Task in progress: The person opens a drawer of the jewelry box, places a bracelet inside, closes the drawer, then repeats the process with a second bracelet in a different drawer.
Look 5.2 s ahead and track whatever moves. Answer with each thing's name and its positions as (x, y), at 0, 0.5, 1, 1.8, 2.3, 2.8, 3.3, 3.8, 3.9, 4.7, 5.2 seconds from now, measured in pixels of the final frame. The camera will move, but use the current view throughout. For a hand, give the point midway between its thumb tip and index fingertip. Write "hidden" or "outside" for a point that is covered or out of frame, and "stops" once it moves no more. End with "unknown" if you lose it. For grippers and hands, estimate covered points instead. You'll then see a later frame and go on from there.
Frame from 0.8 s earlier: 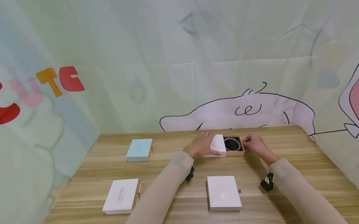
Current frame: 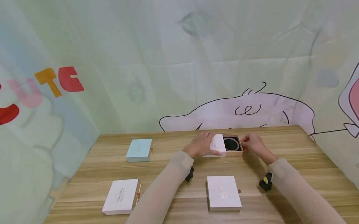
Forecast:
pink jewelry box drawer with black lining: (233, 146) (232, 145) (231, 145) (230, 145) (229, 145) (228, 145) (228, 145) (227, 145) (227, 145) (225, 145) hidden
right hand: (233, 144) (232, 144) (229, 144) (228, 144) (226, 144) (224, 144) (224, 144) (222, 144) (222, 144) (219, 144) (217, 144)

